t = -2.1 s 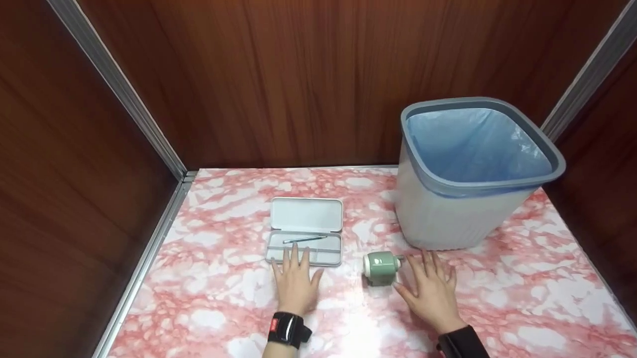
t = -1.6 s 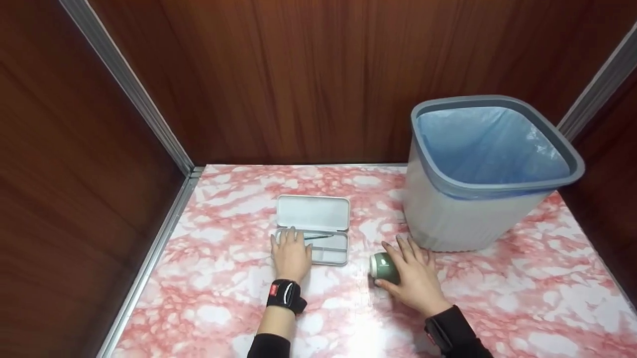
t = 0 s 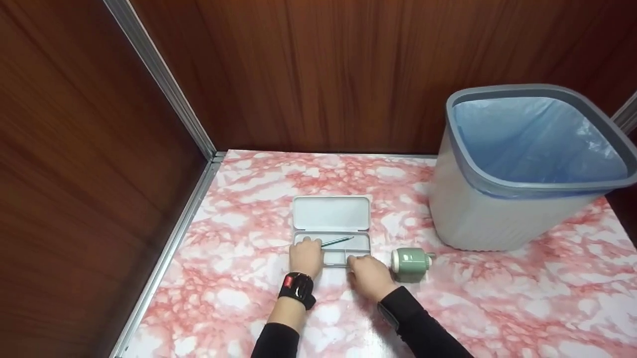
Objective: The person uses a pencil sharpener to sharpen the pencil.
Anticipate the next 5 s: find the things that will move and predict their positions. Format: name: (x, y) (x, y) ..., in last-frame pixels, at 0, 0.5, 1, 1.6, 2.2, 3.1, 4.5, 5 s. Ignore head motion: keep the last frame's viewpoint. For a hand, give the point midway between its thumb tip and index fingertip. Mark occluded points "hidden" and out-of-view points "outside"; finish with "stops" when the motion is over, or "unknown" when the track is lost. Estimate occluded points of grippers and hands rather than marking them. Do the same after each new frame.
dark pencil: (332, 243) (336, 246) (339, 250) (351, 243) (371, 260) (385, 259) (374, 258) (375, 259)

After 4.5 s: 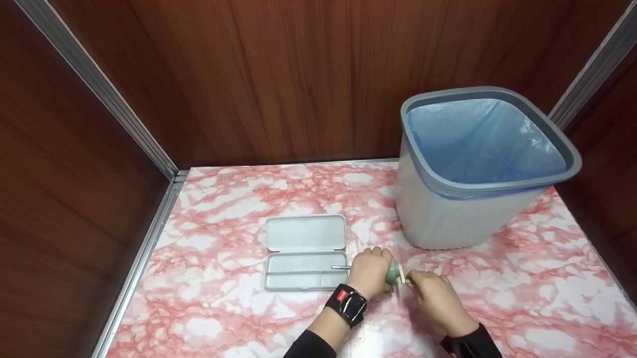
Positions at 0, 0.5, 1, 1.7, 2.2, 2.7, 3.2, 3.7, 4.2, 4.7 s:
right hand: (413, 280) (411, 253) unknown

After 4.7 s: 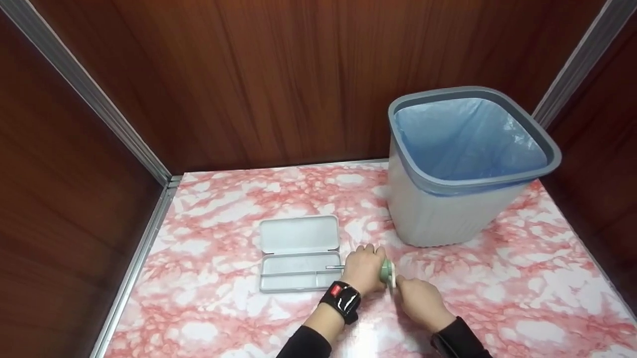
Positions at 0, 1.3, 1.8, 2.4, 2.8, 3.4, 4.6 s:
right hand: (405, 287) (402, 251) (402, 270) (407, 288) (406, 279) unknown

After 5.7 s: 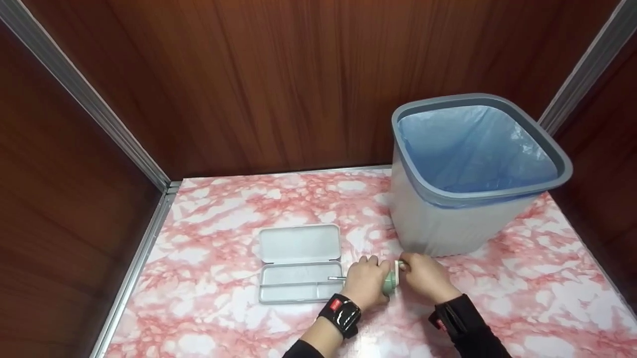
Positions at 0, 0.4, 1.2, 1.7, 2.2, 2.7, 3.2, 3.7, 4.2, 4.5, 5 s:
right hand: (404, 264) (403, 268) (404, 298) (410, 297) (411, 282) (405, 265) (402, 273) (404, 287) (411, 302) (413, 297) (415, 284)

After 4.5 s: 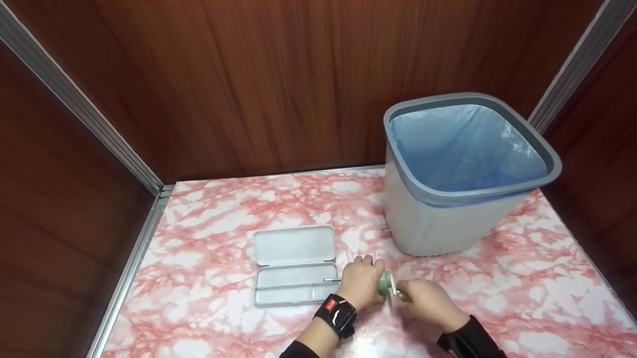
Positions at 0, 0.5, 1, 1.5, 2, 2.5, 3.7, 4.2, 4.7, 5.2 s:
right hand: (408, 296) (409, 284) (400, 265) (399, 284) (406, 302) (407, 293) (400, 287) (403, 300) (404, 285) (400, 266)

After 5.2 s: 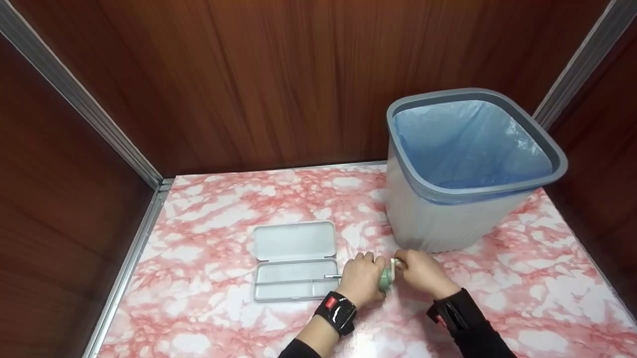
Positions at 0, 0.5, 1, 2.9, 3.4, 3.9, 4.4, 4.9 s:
right hand: (401, 262) (398, 267) (402, 291) (400, 262) (400, 283) (403, 297) (404, 273) (399, 262)

